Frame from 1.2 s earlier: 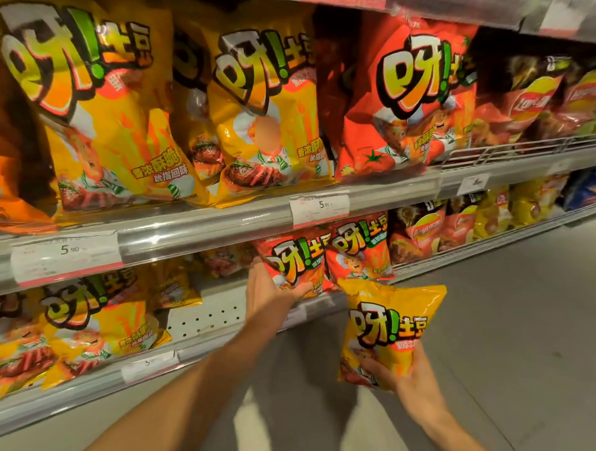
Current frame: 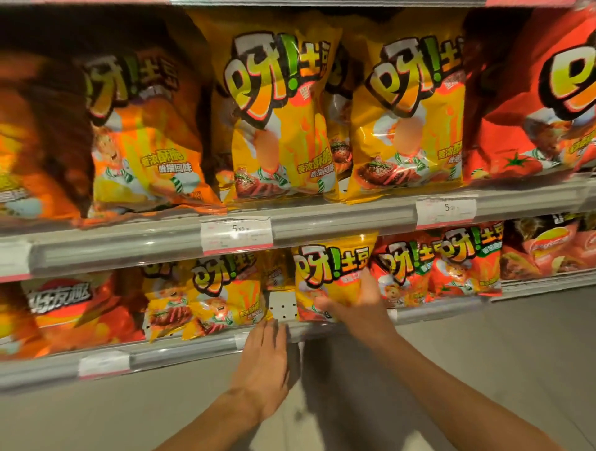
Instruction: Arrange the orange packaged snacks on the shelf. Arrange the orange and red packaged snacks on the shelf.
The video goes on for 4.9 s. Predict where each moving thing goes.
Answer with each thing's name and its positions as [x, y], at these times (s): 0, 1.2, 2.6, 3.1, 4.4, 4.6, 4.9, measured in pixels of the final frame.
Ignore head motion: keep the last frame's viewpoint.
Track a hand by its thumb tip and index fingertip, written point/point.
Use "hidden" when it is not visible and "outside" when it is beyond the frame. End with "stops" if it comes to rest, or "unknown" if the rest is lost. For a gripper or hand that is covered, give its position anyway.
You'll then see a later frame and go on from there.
yellow potato stick bag: [332, 277] [313, 282] [313, 282] [313, 282] [313, 282] [313, 282] hidden
orange potato stick bag: [13, 327] [13, 327] [19, 318] [72, 311] [155, 299] [165, 298] [165, 298]
red and cream ridged chip bag: [79, 312] [79, 312] [77, 306] [144, 317] [40, 344] outside outside
left hand: [287, 358]/[283, 316] [74, 412]/[75, 404] outside [26, 330]/outside [13, 367]/outside outside outside
right hand: [316, 303]/[337, 275] [191, 350]/[205, 312] [58, 320]/[97, 301] [117, 347]/[163, 308] [12, 390]/[66, 335] outside/[3, 325] outside/[12, 302]

